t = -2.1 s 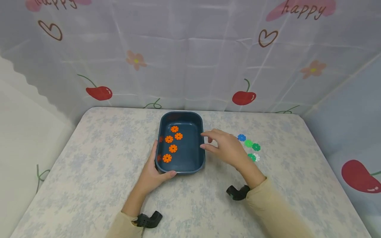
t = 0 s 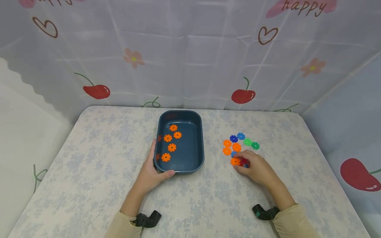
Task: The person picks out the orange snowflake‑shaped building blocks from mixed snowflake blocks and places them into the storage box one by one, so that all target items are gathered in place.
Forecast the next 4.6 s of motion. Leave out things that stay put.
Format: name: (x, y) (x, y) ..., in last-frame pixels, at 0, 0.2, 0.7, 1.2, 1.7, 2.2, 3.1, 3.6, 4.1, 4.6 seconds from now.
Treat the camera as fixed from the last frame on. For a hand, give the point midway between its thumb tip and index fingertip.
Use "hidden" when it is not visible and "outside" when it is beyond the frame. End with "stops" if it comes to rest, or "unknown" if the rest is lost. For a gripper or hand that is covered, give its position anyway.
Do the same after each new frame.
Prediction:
orange snowflake block: (235, 161) (236, 161) (232, 155) (204, 145) (179, 154) (176, 159) (173, 162) stops
right hand: (236, 163) (236, 162) (231, 157) (203, 148) (179, 156) (176, 162) (174, 164) (187, 145) (227, 140) (229, 143)

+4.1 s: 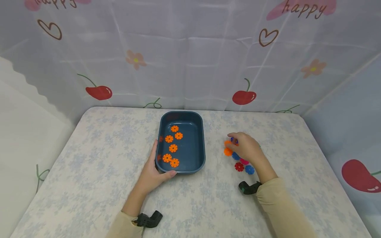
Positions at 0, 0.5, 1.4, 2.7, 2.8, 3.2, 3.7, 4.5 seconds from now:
orange snowflake block: (227, 143) (228, 144) (229, 144) (190, 123) (188, 124) (185, 124) (185, 127) (186, 130)
right hand: (228, 141) (230, 144) (229, 145) (191, 123) (188, 124) (186, 125) (185, 128) (187, 129)

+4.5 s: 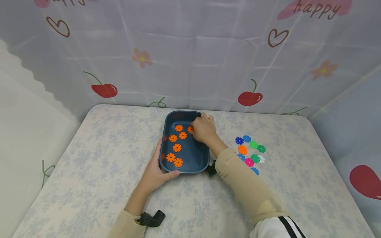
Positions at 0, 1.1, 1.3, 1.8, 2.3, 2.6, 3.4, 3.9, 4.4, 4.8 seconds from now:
orange snowflake block: (243, 150) (243, 150) (243, 150) (241, 149) (240, 149) (240, 149) (218, 134) (194, 135) (192, 138) (192, 139)
right hand: (191, 129) (246, 148) (245, 151) (243, 150) (242, 151) (241, 151) (217, 136) (193, 137) (191, 140) (192, 140)

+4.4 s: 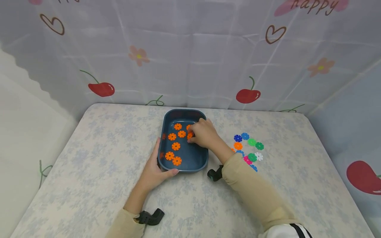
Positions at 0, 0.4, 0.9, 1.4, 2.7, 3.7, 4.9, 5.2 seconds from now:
orange snowflake block: (232, 150) (232, 150) (232, 150) (232, 150) (231, 153) (217, 136) (186, 146) (186, 147)
right hand: (189, 138) (190, 139) (190, 138) (202, 123) (231, 153) (217, 138) (185, 149) (185, 149)

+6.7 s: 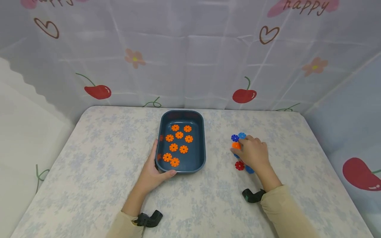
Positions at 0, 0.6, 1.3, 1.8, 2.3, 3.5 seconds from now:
orange snowflake block: (236, 146) (234, 146) (233, 145) (206, 141) (187, 156) (189, 160)
right hand: (237, 146) (236, 147) (232, 146) (207, 143) (187, 158) (189, 162)

